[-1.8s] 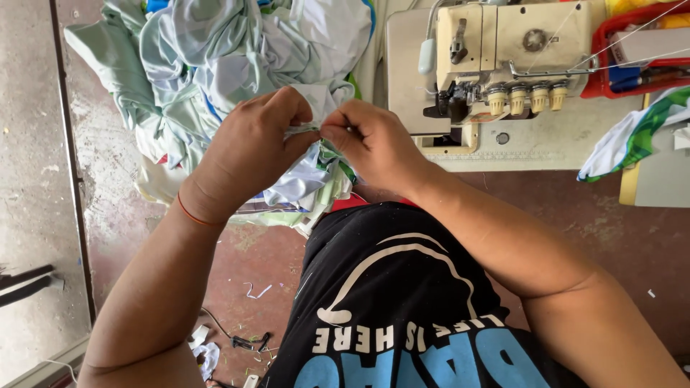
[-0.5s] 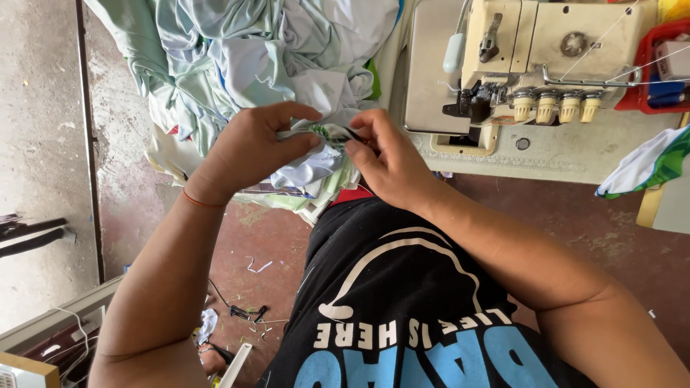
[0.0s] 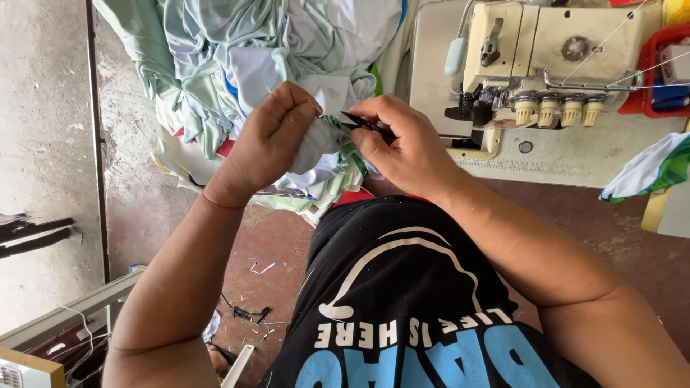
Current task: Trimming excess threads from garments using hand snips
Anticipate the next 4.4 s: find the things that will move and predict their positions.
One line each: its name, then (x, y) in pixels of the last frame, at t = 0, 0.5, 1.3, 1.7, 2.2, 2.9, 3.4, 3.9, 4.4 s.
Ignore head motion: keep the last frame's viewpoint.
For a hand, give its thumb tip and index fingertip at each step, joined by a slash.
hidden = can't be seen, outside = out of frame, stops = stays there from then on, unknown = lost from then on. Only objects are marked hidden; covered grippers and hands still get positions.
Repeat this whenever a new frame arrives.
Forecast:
black thread snips: (367, 125) (355, 122) (375, 121) (378, 124) (375, 112) (366, 132) (370, 129) (375, 124) (404, 114)
pale blue garment with green trim: (323, 135) (323, 135) (332, 141) (332, 136) (337, 129) (336, 126) (337, 124) (339, 119) (341, 118)
left hand: (308, 105)/(318, 109) (320, 103)/(325, 104) (330, 142)/(330, 139) (335, 129)/(342, 131) (339, 121)/(347, 126) (336, 119)/(344, 120) (343, 116)/(351, 118) (350, 110)/(361, 115) (347, 111)/(356, 115)
right hand: (352, 136)/(350, 113) (336, 132)/(342, 115) (355, 132)/(355, 137) (361, 134)/(360, 126) (366, 116)/(368, 108) (358, 139)/(352, 137) (362, 132)/(353, 135) (369, 129)/(359, 134) (381, 112)/(381, 112)

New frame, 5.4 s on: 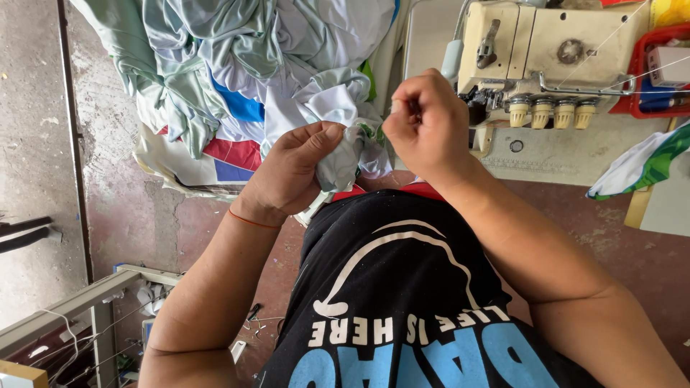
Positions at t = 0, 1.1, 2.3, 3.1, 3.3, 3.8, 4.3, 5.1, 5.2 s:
black thread snips: (414, 110) (363, 157) (359, 138) (389, 112) (395, 118) (373, 146) (358, 126) (364, 124) (365, 123)
pale blue garment with green trim: (334, 124) (334, 124) (333, 118) (319, 129) (320, 130) (329, 126) (322, 114) (330, 103) (330, 102)
left hand: (341, 128)/(351, 135) (339, 143)/(324, 150) (328, 121)/(313, 126) (292, 63)/(269, 61) (290, 66)/(271, 64) (308, 99)/(309, 102) (326, 115)/(324, 107) (344, 115)/(336, 105) (343, 113)/(335, 104)
right hand: (398, 103)/(398, 107) (350, 149)/(357, 147) (351, 132)/(354, 129) (369, 119)/(377, 109) (375, 119)/(384, 120) (357, 146)/(363, 150) (340, 124)/(344, 119) (355, 119)/(357, 116) (358, 118)/(360, 117)

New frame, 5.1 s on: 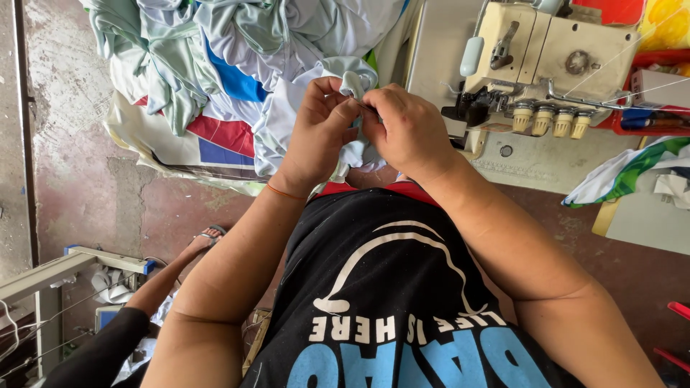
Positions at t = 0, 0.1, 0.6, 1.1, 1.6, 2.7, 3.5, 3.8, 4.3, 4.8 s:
black thread snips: (373, 112) (374, 112) (378, 110) (401, 127) (384, 119) (400, 127) (392, 127) (376, 135) (386, 131) (408, 102)
pale blue garment with green trim: (340, 86) (340, 86) (340, 82) (347, 83) (340, 83) (345, 83) (347, 85) (347, 87) (347, 87) (356, 119)
left hand: (353, 101)/(345, 90) (352, 99)/(344, 89) (355, 97)/(346, 91) (354, 97)/(345, 92) (366, 110)/(355, 101) (353, 106)/(343, 99) (339, 95)/(330, 86) (339, 97)/(329, 89) (338, 96)/(326, 84) (340, 102)/(347, 85)
right hand: (365, 106)/(367, 104) (368, 106)/(370, 104) (371, 105)/(373, 106) (384, 119)/(385, 116) (382, 116)/(386, 117) (385, 117)/(385, 114) (370, 117)/(376, 114) (368, 127)/(370, 124) (359, 129)/(372, 118) (391, 113)/(392, 122)

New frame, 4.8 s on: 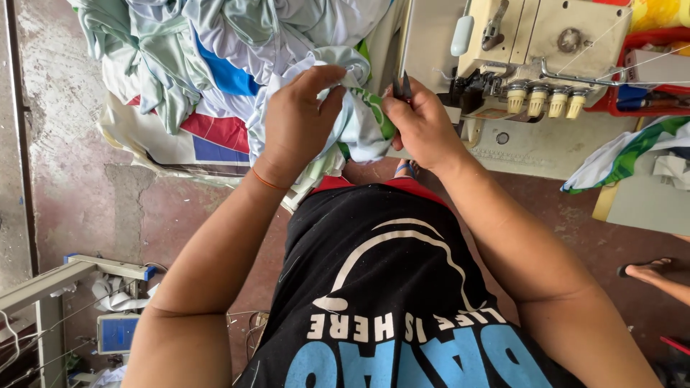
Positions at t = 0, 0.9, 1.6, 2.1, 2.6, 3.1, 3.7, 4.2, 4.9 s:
black thread snips: (402, 88) (397, 99) (439, 98) (405, 121) (415, 136) (409, 166) (413, 151) (433, 70) (430, 33)
pale blue garment with green trim: (350, 108) (342, 113) (350, 113) (349, 103) (356, 87) (363, 105) (358, 129) (335, 118) (323, 101)
left hand: (334, 90)/(340, 73) (337, 89)/(330, 95) (333, 99)/(329, 103) (339, 98)/(336, 100) (362, 117)/(360, 118) (361, 121)/(358, 120) (355, 139)/(354, 136) (340, 35)/(329, 34) outside
right hand: (385, 100)/(386, 109) (373, 108)/(372, 109) (421, 88)/(408, 102) (376, 124)/(383, 119) (388, 136)/(385, 149) (375, 166)/(388, 173) (383, 160)/(390, 145) (380, 96)/(408, 93) (380, 40)/(403, 50)

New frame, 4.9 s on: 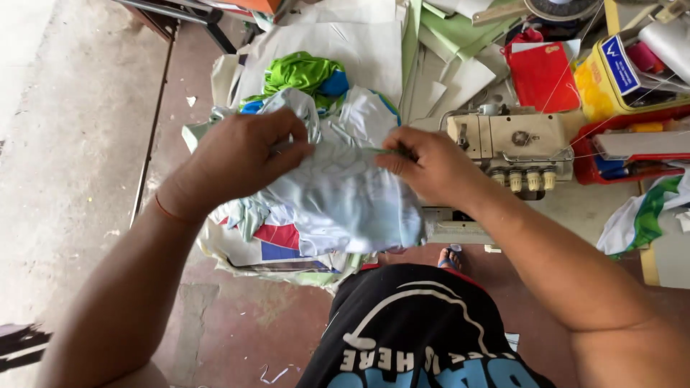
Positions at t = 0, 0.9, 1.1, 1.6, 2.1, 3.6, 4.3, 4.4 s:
black thread snips: (404, 152) (434, 219) (440, 216) (452, 216) (450, 215) (440, 222) (416, 262) (418, 260)
pale blue garment with green trim: (347, 194) (371, 214) (382, 215) (392, 215) (407, 217) (366, 228) (358, 218) (358, 219)
left hand: (306, 151)/(296, 144) (372, 196)/(368, 192) (381, 205)/(377, 197) (388, 203)/(386, 202) (409, 197)/(399, 188) (396, 245)/(396, 247) (390, 228)/(395, 235) (386, 225)/(392, 232)
right hand: (377, 160)/(391, 163) (408, 214)/(421, 215) (415, 214)/(428, 212) (422, 219)/(434, 217) (429, 225)/(429, 230) (422, 233)/(421, 233) (413, 265)/(406, 256) (416, 262)/(409, 255)

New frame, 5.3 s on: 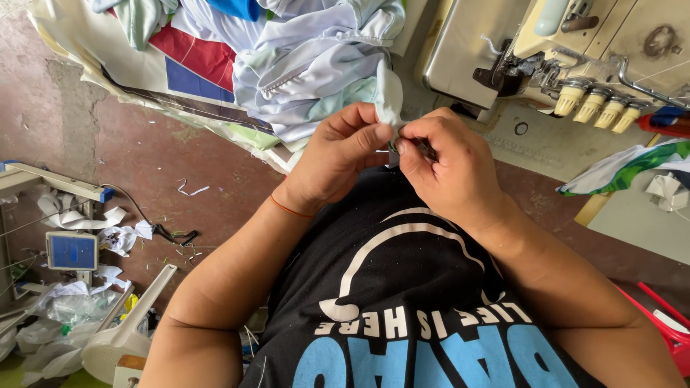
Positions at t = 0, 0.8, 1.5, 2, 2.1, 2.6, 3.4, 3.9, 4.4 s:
black thread snips: (425, 149) (424, 159) (447, 148) (452, 145) (448, 154) (464, 140) (430, 143) (430, 139) (452, 125)
pale blue garment with green trim: (329, 81) (327, 82) (326, 80) (330, 77) (330, 76) (331, 72) (331, 68) stops
left hand: (386, 125)/(385, 125) (400, 139)/(393, 125) (408, 148)/(406, 118) (413, 150)/(408, 118) (413, 147)/(408, 115) (414, 139)/(405, 107) (410, 129)/(399, 104) (410, 134)/(401, 104) (400, 120)/(405, 89)
right hand: (402, 138)/(406, 134) (408, 139)/(407, 139) (430, 138)/(433, 138) (439, 136)/(446, 138) (436, 142)/(439, 145) (449, 128)/(453, 130) (424, 127)/(427, 130) (422, 129)/(426, 133) (424, 122)/(423, 114)

